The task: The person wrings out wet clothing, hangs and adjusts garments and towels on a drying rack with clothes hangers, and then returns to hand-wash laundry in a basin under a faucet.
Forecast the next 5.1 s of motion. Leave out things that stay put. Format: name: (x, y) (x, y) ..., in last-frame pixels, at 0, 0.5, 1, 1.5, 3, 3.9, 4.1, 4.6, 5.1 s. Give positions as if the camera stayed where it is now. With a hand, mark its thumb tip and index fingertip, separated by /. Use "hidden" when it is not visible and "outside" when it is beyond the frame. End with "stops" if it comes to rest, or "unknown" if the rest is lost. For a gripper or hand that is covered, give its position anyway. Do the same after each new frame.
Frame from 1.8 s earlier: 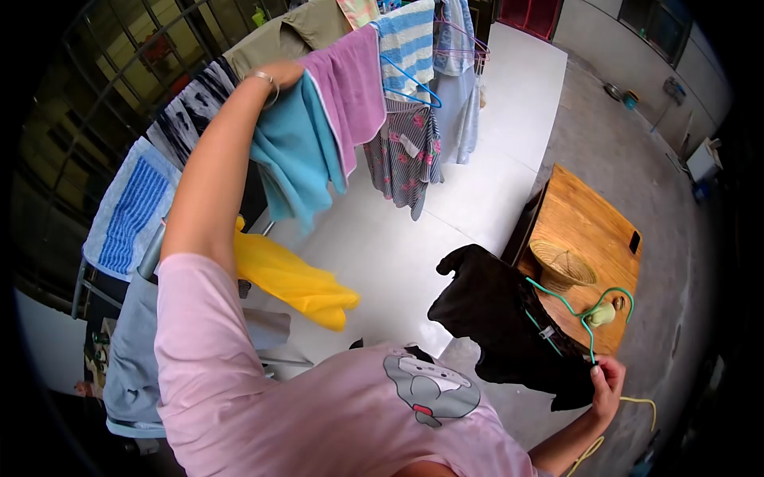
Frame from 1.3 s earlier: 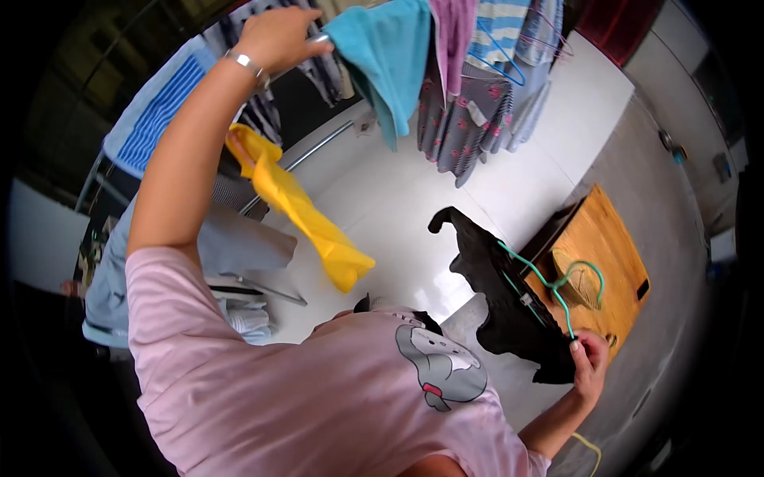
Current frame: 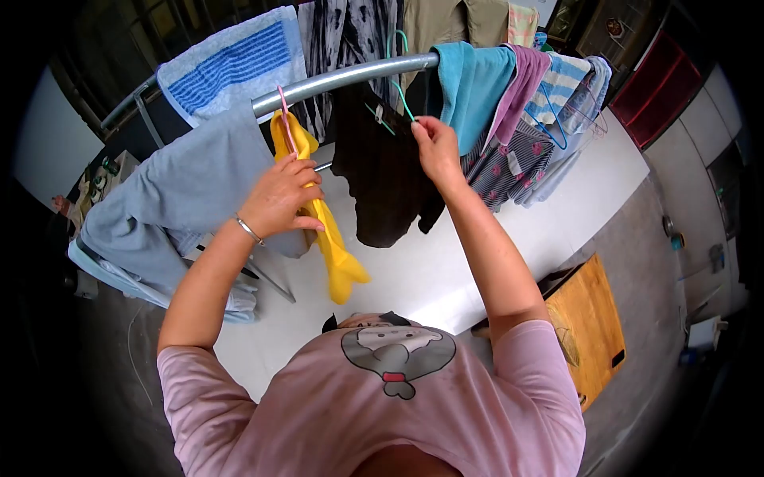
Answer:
black garment on green hanger: (382, 167) (390, 175) (393, 162) (387, 179) (426, 177) stops
yellow shirt on pink hanger: (315, 209) (434, 138) stops
turquoise towel: (470, 89) (470, 89) (470, 89) (470, 89) (533, 29) (521, 84) (524, 94) (548, 48) (579, 25)
pink towel: (519, 89) (519, 89) (519, 89) (519, 89) (519, 89) (562, 57) (560, 59) hidden hidden
left hand: (320, 227)/(318, 198) (375, 164)/(367, 150) (362, 79)/(353, 74) (367, 92)/(367, 71) outside (512, 68)/(502, 65) (517, 77)/(512, 79) outside (601, 11)/(590, 4)
right hand: (414, 124)/(412, 125) (413, 145)/(415, 143) (417, 147)/(419, 144) (414, 147)/(416, 145) (589, 19)/(579, 13) (561, 72)/(548, 66) (562, 91)/(546, 79) (593, 16)/(578, 11) (612, 13)/(600, 11)

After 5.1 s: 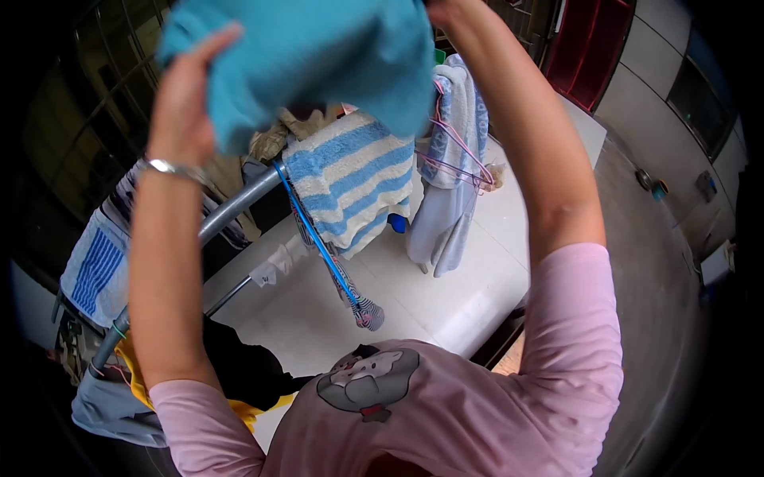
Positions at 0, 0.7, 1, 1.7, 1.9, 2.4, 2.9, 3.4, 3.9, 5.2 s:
turquoise towel: (304, 60) (367, 172) (356, 153) (384, 166) (378, 152) (379, 159) stops
pink towel: hidden (418, 94) (413, 93) (434, 80) stops
striped floral underwear on blue hanger: (340, 274) (340, 274) (340, 274) (340, 274) (340, 274) (331, 276) (332, 267) (321, 267) (315, 281) (420, 320)
left hand: (233, 30)/(242, 24) (347, 199)/(329, 183) (332, 176)/(308, 169) (342, 163)/(340, 166) (320, 209)/(311, 195) (335, 289)/(311, 266) (323, 340)/(307, 312) (294, 370)/(285, 347) (290, 378)/(282, 354) (332, 327)/(327, 292)
right hand: outside (426, 136)/(423, 117) (411, 107)/(414, 105) (425, 90)/(442, 73) (427, 99)/(439, 77) (303, 245)/(301, 226) (291, 227)/(285, 219) (279, 235)/(272, 226) (269, 252)/(261, 244) (467, 325)/(453, 312)

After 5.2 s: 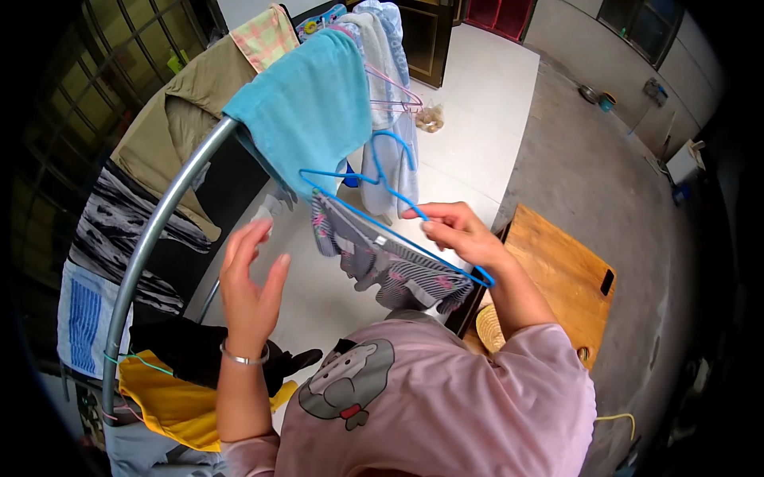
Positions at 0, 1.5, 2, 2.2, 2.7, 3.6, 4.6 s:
turquoise towel: (304, 107) (282, 126) (265, 133) (263, 133) (264, 137) (259, 137) (279, 152)
pink towel: (343, 32) (319, 53) (301, 62) (299, 63) (298, 62) (296, 68) (316, 49)
blue and white wide-striped towel: hidden (340, 93) (328, 106) (326, 109) (323, 112) (327, 121) hidden
striped floral underwear on blue hanger: (388, 256) (418, 139) (414, 108) (408, 108) (379, 119) (366, 130) (356, 162)
left hand: (286, 260)/(271, 224) (295, 98)/(299, 90) (271, 119)/(280, 105) (272, 122)/(281, 107) (275, 118)/(282, 105) (274, 122)/(284, 105) (289, 229)/(283, 202)
right hand: (423, 227)/(405, 219) (463, 122)/(444, 119) (439, 100)/(424, 96) (400, 96)/(386, 92) (356, 100)/(345, 102) (329, 93)/(317, 95) (370, 94)/(359, 95)

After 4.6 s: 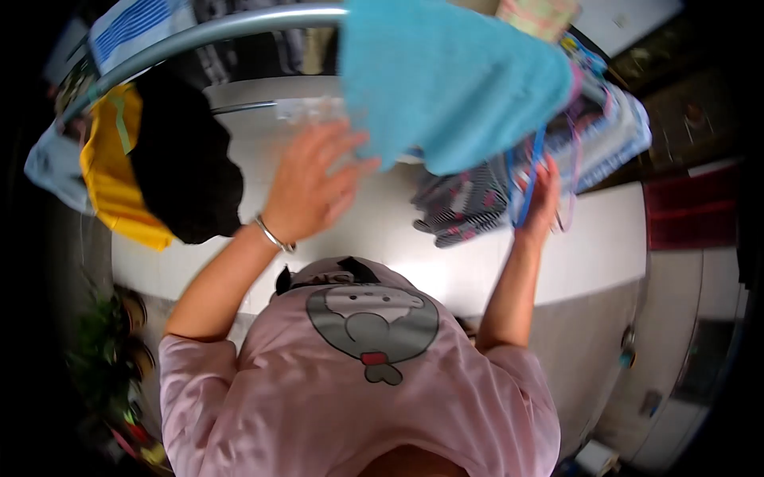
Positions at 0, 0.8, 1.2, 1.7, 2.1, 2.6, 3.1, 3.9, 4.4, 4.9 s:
striped floral underwear on blue hanger: (472, 200) (117, 298) hidden hidden hidden hidden hidden hidden hidden hidden
left hand: (346, 186)/(371, 162) (158, 320)/(153, 309) (145, 362)/(138, 356) (159, 399)/(156, 396) (225, 420)/(229, 420) (171, 450)/(172, 451) (208, 466)/(211, 466) outside outside outside
right hand: (556, 177)/(546, 157) (125, 289)/(109, 278) (94, 332)/(85, 331) (92, 339)/(91, 338) (107, 379)/(107, 381) (130, 357)/(132, 353) (127, 413)/(127, 412) (140, 448)/(140, 446) (143, 466)/(143, 465) (136, 463)/(137, 462)

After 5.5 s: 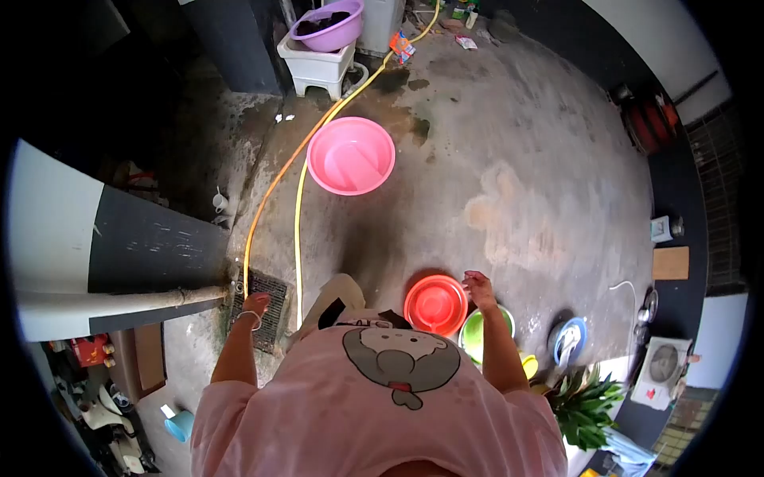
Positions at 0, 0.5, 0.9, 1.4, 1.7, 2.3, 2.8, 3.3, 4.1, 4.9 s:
dark wet patterned garment: (323, 23) (323, 23) (323, 23) (323, 23) (323, 23) (323, 23) (328, 21) (341, 37) (335, 34) (334, 26)
left hand: (269, 298)/(268, 294) (311, 163)/(307, 161) (367, 68)/(364, 67) outside outside outside (316, 5)/(307, 6) (334, 26)/(315, 29) (304, 36)/(299, 43) (302, 25)/(297, 31)
right hand: (466, 279)/(464, 273) (501, 250)/(498, 253) (509, 175)/(508, 177) (470, 34)/(468, 37) (426, 20)/(425, 21) outside (316, 21)/(306, 19) (328, 29)/(321, 29) (329, 8)/(332, 7) outside/(342, 2)

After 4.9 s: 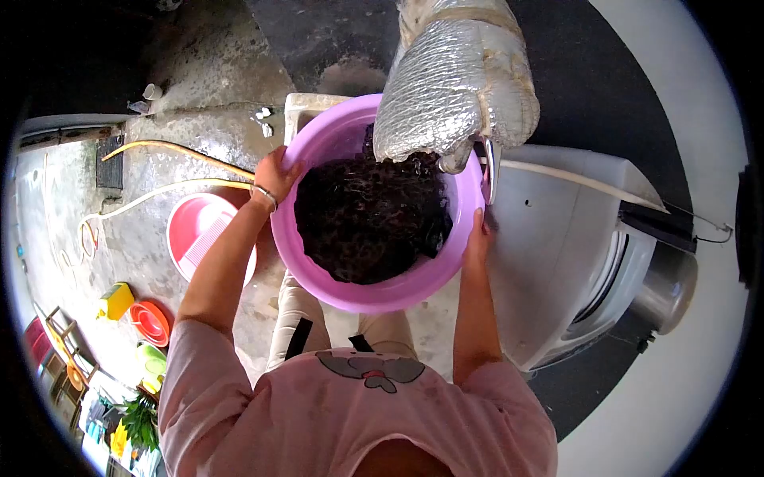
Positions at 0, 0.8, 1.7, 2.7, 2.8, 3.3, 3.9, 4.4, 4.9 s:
dark wet patterned garment: (370, 215) (376, 207) (374, 202) (378, 206) (377, 207) (382, 212) (405, 236) (528, 330) (646, 357)
left hand: (301, 163)/(289, 154) (319, 137)/(316, 121) (383, 228)/(385, 182) (358, 192)/(362, 177) (345, 211)/(350, 194) (367, 180)/(381, 164) (393, 262)/(407, 215) (447, 305)/(467, 249) (565, 447)/(616, 395)
right hand: (478, 210)/(472, 215) (483, 221)/(473, 225) (415, 167)/(445, 154) (403, 253)/(411, 240) (411, 249)/(419, 233) (388, 286)/(398, 256) (469, 308)/(470, 276) (636, 472)/(655, 416) unknown

